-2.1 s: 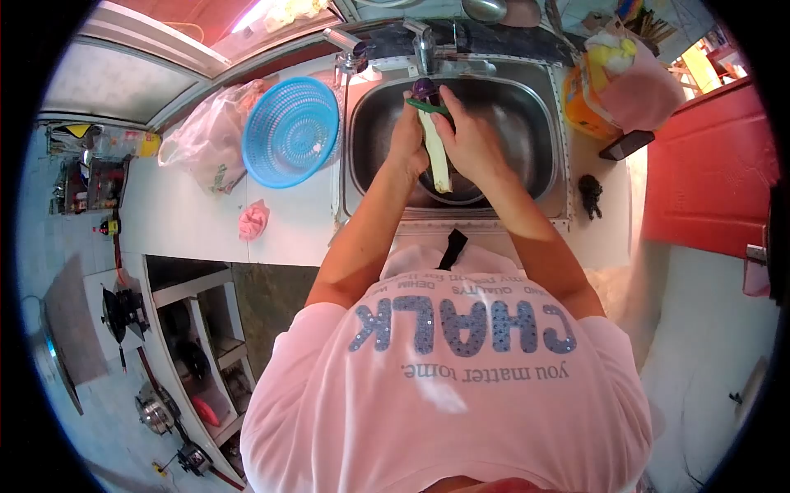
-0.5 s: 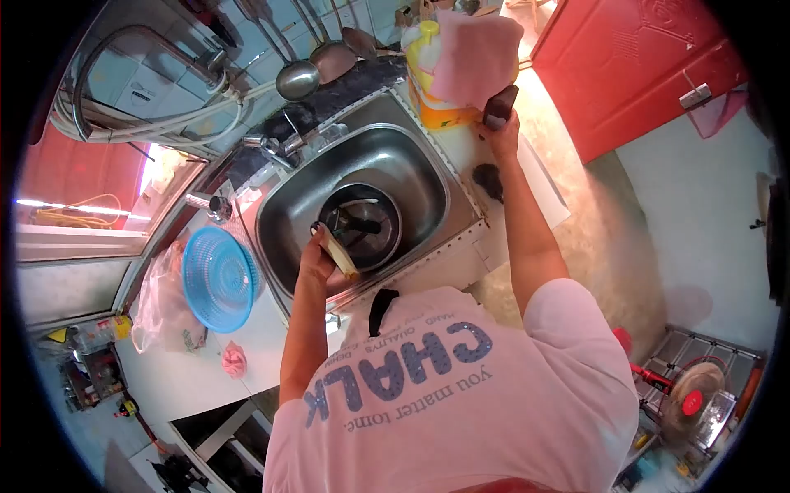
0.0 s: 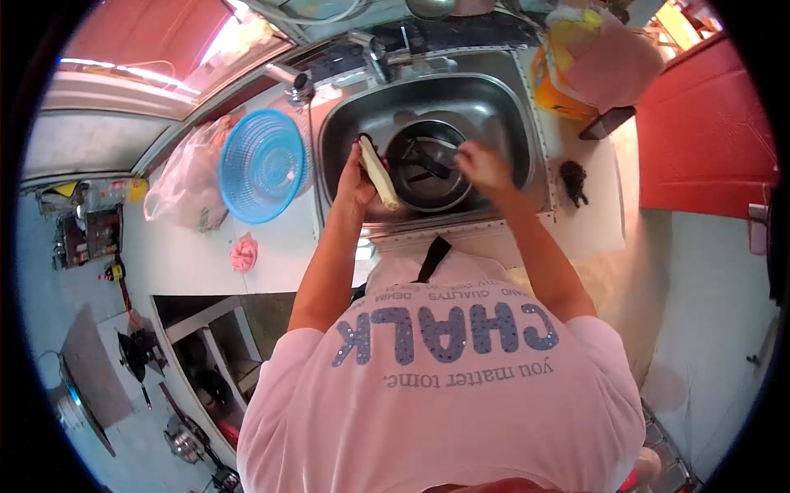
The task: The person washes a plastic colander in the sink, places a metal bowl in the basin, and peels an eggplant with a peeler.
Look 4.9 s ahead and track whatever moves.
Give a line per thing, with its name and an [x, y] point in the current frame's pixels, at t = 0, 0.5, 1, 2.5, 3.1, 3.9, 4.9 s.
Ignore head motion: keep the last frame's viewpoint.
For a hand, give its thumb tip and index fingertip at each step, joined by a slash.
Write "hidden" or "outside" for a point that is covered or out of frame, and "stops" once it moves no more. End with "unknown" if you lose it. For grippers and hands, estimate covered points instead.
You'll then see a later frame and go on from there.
long purple eggplant: [378, 174] [356, 174] [385, 163] [364, 129] [395, 149] [395, 148] [418, 154]
green vegetable peeler: [431, 164] [425, 163] [396, 134] [416, 206] [392, 129] [400, 120] [426, 148]
left hand: [355, 143]/[369, 142] [329, 143]/[361, 138] [355, 122]/[390, 126] [318, 94]/[355, 89] [354, 105]/[389, 95] [353, 104]/[393, 99] [389, 99]/[420, 106]
right hand: [464, 157]/[467, 150] [433, 167]/[433, 146] [411, 150]/[415, 119] [435, 210]/[433, 180] [402, 149]/[413, 108] [413, 138]/[422, 104] [435, 166]/[446, 131]

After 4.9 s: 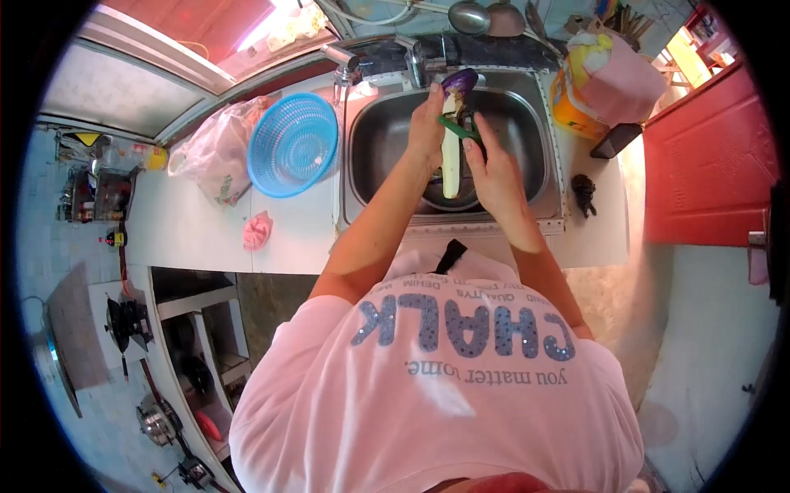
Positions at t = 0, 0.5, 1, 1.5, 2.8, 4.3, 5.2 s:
long purple eggplant: [452, 137] [409, 93] [428, 113] [415, 105] [387, 86] [420, 129] [420, 126]
green vegetable peeler: [462, 128] [440, 174] [440, 108] [445, 108] [427, 174] [435, 113] [443, 121]
left hand: [434, 85]/[458, 97] [377, 52]/[408, 59] [405, 60]/[434, 69] [389, 57]/[423, 63] [340, 54]/[377, 48] [394, 78]/[426, 83] [394, 76]/[426, 77]
right hand: [469, 143]/[479, 118] [453, 179]/[462, 155] [449, 120]/[459, 94] [467, 116]/[455, 106] [436, 184]/[444, 158] [450, 125]/[456, 104] [454, 134]/[464, 107]

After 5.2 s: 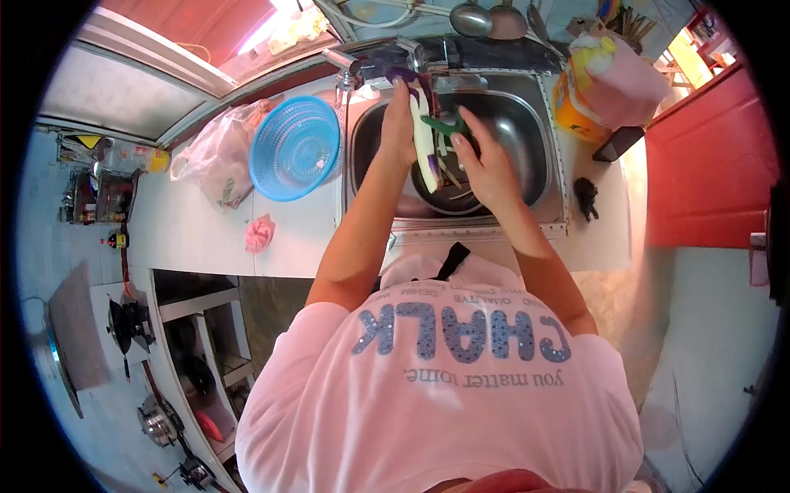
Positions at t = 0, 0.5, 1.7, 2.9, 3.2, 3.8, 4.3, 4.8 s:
long purple eggplant: [422, 131] [421, 122] [383, 108] [440, 150] [413, 113] [385, 95] [419, 90] [398, 82]
green vegetable peeler: [446, 126] [432, 142] [450, 161] [480, 88] [445, 118] [438, 186] [422, 128] [443, 189]
left hand: [396, 80]/[428, 81] [378, 70]/[415, 69] [335, 71]/[377, 54] [404, 148]/[443, 155] [393, 111]/[423, 113] [368, 95]/[395, 93] [395, 93]/[422, 93] [373, 84]/[400, 87]
right hand: [456, 139]/[467, 111] [440, 156]/[449, 123] [459, 176]/[449, 178] [474, 107]/[467, 98] [450, 128]/[468, 98] [445, 190]/[452, 160] [427, 143]/[441, 110] [452, 196]/[457, 172]

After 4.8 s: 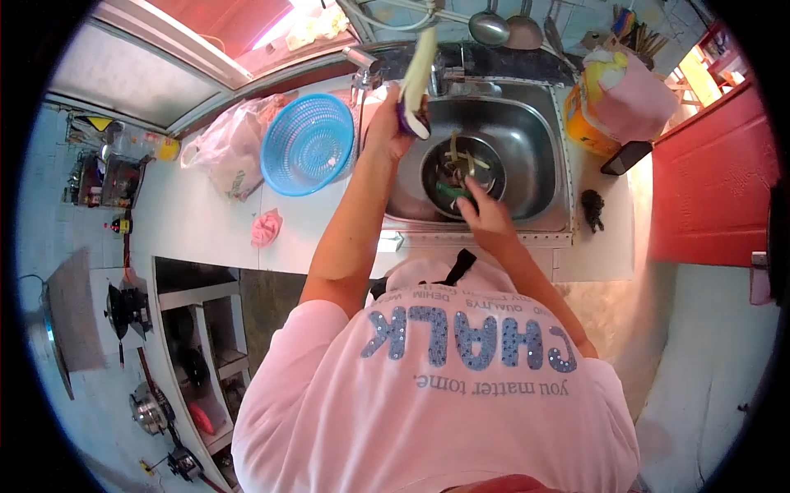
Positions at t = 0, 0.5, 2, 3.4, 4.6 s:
long purple eggplant: [416, 84] [439, 91] [397, 43] [425, 67] [424, 82]
green vegetable peeler: [454, 192] [439, 138] [469, 178] [429, 117] [441, 142]
left hand: [392, 85]/[418, 89] [416, 90]/[440, 92] [380, 53]/[403, 55] [409, 69]/[427, 71] [417, 81]/[433, 90]
right hand: [463, 200]/[469, 176] [447, 154]/[458, 120] [474, 183]/[479, 165] [439, 130]/[451, 101] [450, 156]/[463, 129]

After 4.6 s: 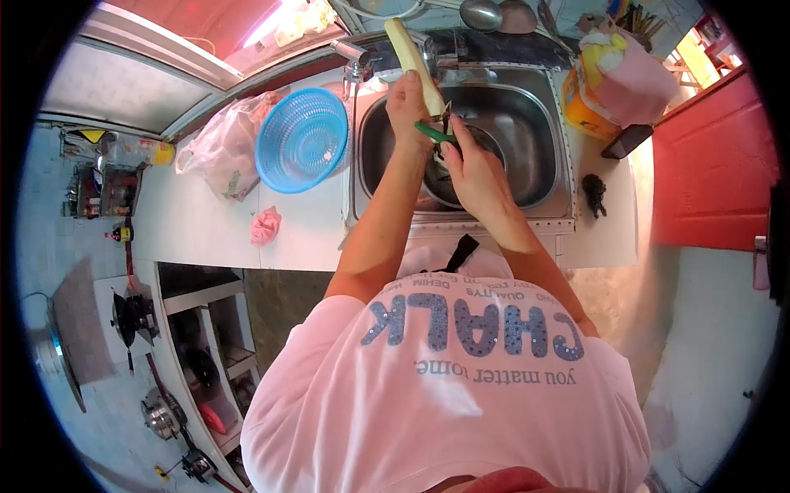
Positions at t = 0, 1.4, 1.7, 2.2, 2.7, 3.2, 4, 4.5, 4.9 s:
long purple eggplant: [416, 71] [359, 36] [387, 44] [435, 113] [415, 126] [429, 130] [436, 142] [427, 144] [401, 137]
green vegetable peeler: [437, 133] [430, 156] [456, 100] [466, 168] stops
left hand: [409, 71]/[426, 80] [340, 32]/[365, 26] [350, 39]/[389, 24] [421, 89]/[445, 94] [405, 107]/[427, 111] [423, 109]/[443, 115] [430, 123]/[450, 129] [418, 124]/[440, 129] [390, 118]/[418, 122]
right hand: [446, 147]/[459, 118] [445, 160]/[452, 138] [469, 116]/[474, 96] [473, 177]/[483, 169] [596, 156]/[607, 154] [594, 148]/[621, 153] [593, 153]/[617, 156] [592, 152]/[615, 151] [594, 150]/[603, 147]

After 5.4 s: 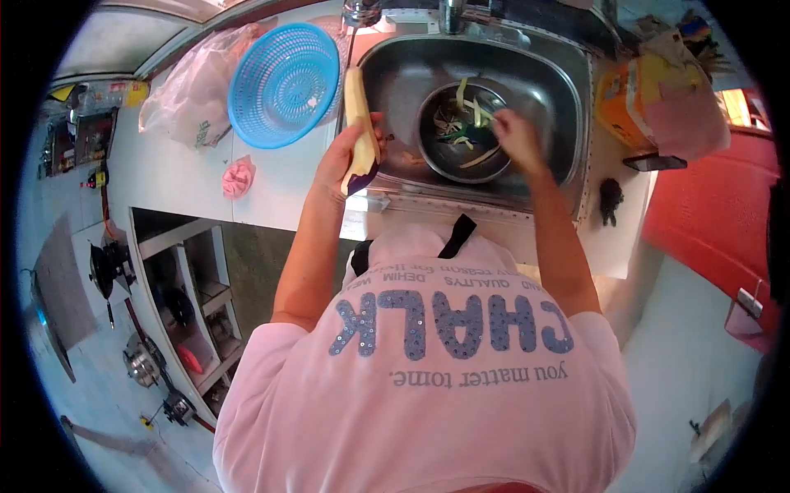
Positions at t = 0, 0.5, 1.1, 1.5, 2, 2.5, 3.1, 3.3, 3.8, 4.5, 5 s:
long purple eggplant: [360, 129] [347, 129] [339, 155] [339, 150] [348, 148] [395, 109] [440, 49] [418, 46] [441, 50] [450, 60] [430, 67]
green vegetable peeler: [464, 136] [464, 136] [464, 136] [464, 136] [464, 136] [465, 130] [474, 96] [470, 129] [478, 82] [476, 75] [463, 128]
strip of eggplant peel: [412, 159] [412, 159] [412, 159] [412, 159] [387, 143] [444, 103] hidden hidden hidden hidden hidden
left hand: [362, 120]/[380, 119] [357, 123]/[364, 125] [343, 148]/[354, 147] [342, 141]/[355, 139] [353, 140]/[366, 139] [382, 90]/[415, 94] [436, 45]/[446, 50] [407, 30]/[424, 35] [435, 42]/[453, 38] [444, 42]/[463, 44] [412, 42]/[443, 52]
right hand: [500, 122]/[501, 116] [399, 154]/[400, 154] [394, 153]/[393, 152] [459, 120]/[453, 111] [394, 149]/[390, 143] [475, 133]/[479, 120] [482, 115]/[489, 96] [485, 140]/[492, 120] [489, 105]/[499, 83] [489, 100]/[499, 78] [478, 146]/[485, 122]

